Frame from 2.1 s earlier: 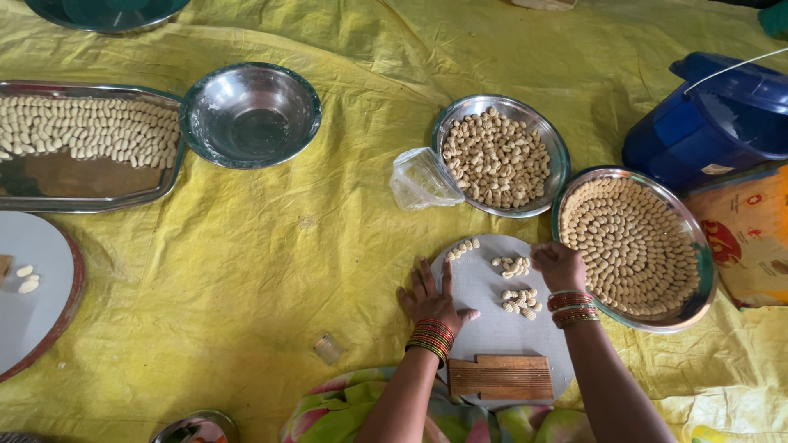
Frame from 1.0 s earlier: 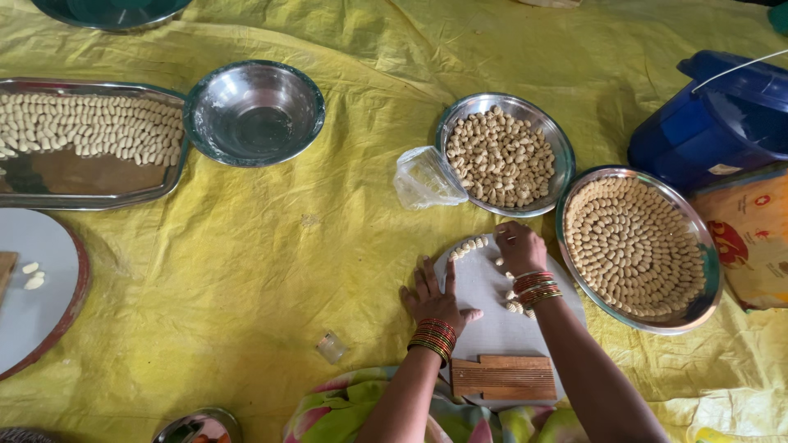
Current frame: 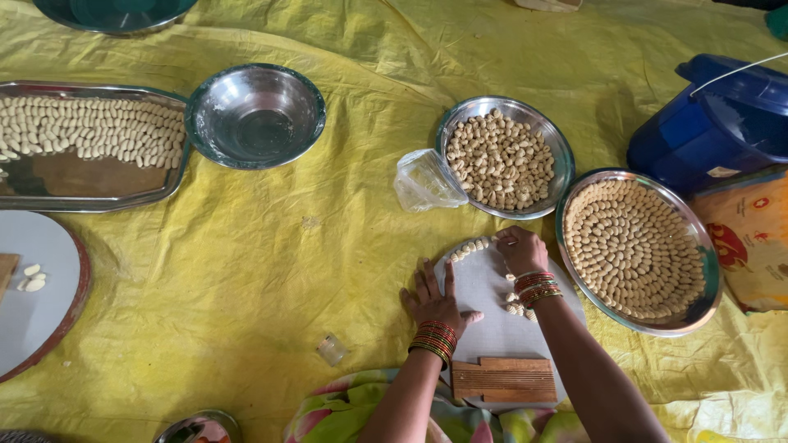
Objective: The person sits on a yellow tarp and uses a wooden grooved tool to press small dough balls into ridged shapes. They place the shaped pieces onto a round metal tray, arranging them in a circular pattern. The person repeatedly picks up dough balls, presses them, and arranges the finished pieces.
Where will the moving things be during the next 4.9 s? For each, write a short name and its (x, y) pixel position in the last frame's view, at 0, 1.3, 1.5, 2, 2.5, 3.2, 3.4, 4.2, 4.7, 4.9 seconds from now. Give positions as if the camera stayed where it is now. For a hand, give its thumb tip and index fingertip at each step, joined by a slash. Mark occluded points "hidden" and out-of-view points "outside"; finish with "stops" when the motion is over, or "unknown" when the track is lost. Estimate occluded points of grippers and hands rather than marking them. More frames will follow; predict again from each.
ridged dough piece: hidden (514, 256) (508, 244) (497, 242) stops
ridged dough piece: hidden hidden hidden hidden (512, 259) (503, 238) stops
right hand: (498, 244)/(499, 237) (512, 253)/(514, 249) (507, 242)/(512, 238) (503, 235)/(504, 236) (509, 259)/(513, 253) (505, 238)/(507, 235) (508, 236)/(510, 235) (514, 248)/(509, 242) (530, 253)/(531, 255) (529, 260)/(534, 263)

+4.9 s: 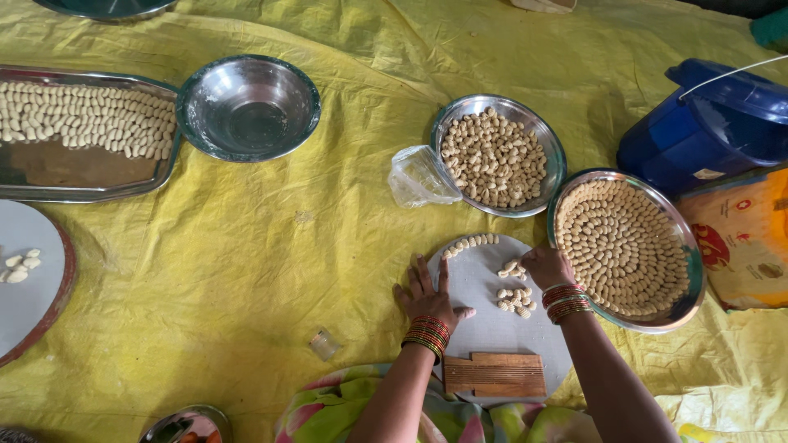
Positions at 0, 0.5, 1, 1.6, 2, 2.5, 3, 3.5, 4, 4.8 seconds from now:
ridged dough piece: hidden (523, 262) (502, 238) stops
ridged dough piece: hidden hidden hidden hidden (509, 266) (511, 242) stops
ridged dough piece: hidden hidden hidden hidden hidden hidden hidden (514, 270) (513, 247) (513, 242)
right hand: (520, 259)/(525, 261) (522, 257)/(525, 259) (500, 235)/(505, 231) (511, 247)/(515, 244) (507, 267)/(510, 264) (511, 243)/(517, 237) (516, 237)/(518, 235) (517, 265)/(522, 262) (523, 241)/(521, 238) (519, 246)/(519, 242)

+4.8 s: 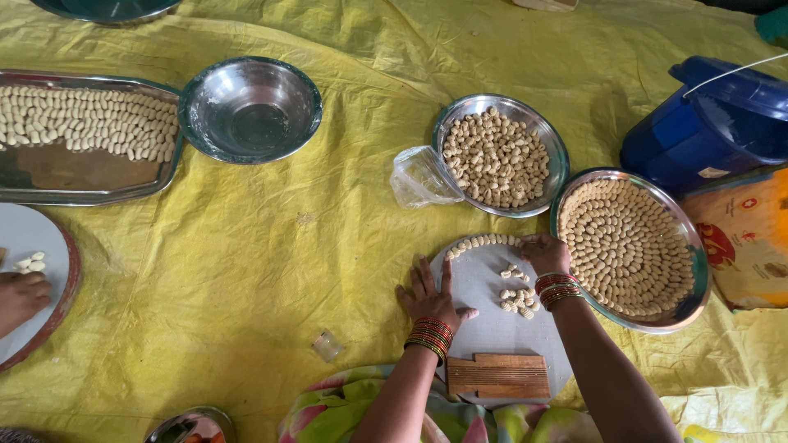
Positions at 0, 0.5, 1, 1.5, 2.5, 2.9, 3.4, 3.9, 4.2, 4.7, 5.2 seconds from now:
ridged dough piece: hidden (522, 267) (528, 268) (523, 247) stops
ridged dough piece: hidden hidden hidden hidden hidden (516, 274) (516, 266) (523, 251) stops
right hand: (524, 246)/(524, 242) (527, 270)/(526, 265) (530, 274)/(531, 266) (524, 247)/(525, 244) (524, 257)/(526, 243) (517, 284)/(520, 267) (517, 272)/(521, 266) (528, 258)/(531, 253) (525, 256)/(528, 252) (523, 261)/(522, 254) (507, 279)/(509, 266)

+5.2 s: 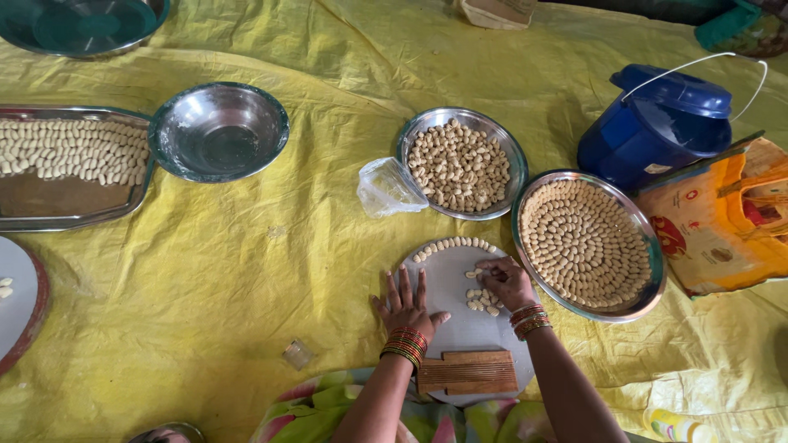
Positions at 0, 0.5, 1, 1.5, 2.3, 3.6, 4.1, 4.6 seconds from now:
ridged dough piece: (479, 271) (500, 253) stops
ridged dough piece: (470, 274) (470, 274) (470, 274) (470, 274) (471, 273) (503, 260) stops
right hand: (480, 279)/(481, 266) (504, 257)/(507, 256) (505, 257)/(506, 253) (500, 258)/(506, 255) (473, 284)/(474, 267) (506, 269)/(514, 265) (505, 263)/(510, 261) (507, 262)/(510, 264)

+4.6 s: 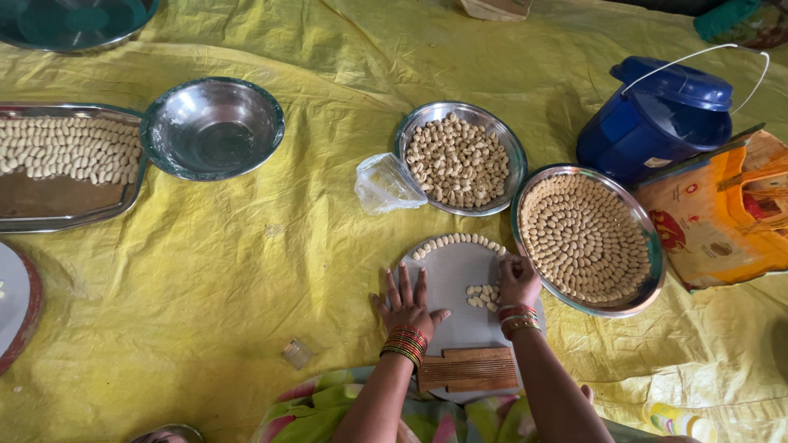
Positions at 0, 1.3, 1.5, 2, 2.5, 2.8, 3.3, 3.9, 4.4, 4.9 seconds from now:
ridged dough piece: hidden (498, 285) (499, 285) (500, 284) (508, 258) stops
ridged dough piece: hidden hidden hidden hidden hidden hidden hidden (500, 298) (503, 293) (509, 276)
right hand: (505, 259)/(508, 261) (506, 286)/(505, 281) (506, 296)/(499, 279) (502, 290)/(503, 279) (510, 264)/(514, 261) (509, 260)/(514, 253) (514, 296)/(510, 285) (502, 302)/(503, 294) (502, 297)/(512, 289) (516, 280)/(519, 273)

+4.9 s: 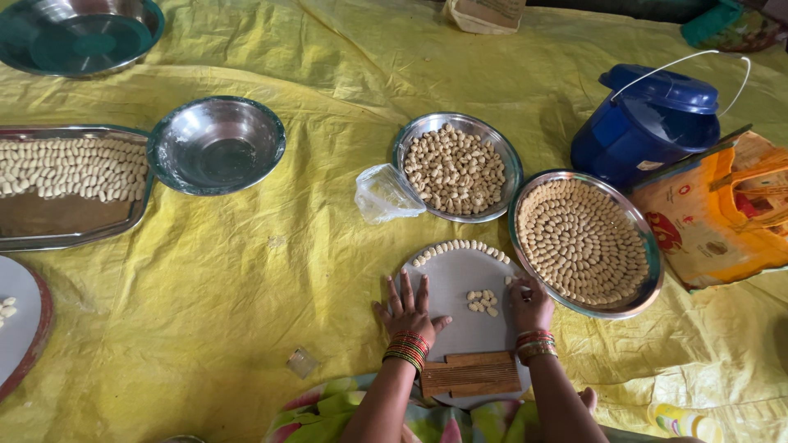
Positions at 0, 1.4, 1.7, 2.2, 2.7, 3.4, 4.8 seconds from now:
ridged dough piece: (508, 281) (508, 265) stops
ridged dough piece: hidden hidden hidden (494, 297) (506, 285) (505, 289) (515, 271)
right hand: (516, 285)/(518, 277) (514, 274)/(515, 267) (505, 302)/(498, 286) (493, 308)/(500, 296) (510, 291)/(512, 284) (507, 291)/(510, 290) (518, 275)/(522, 268)

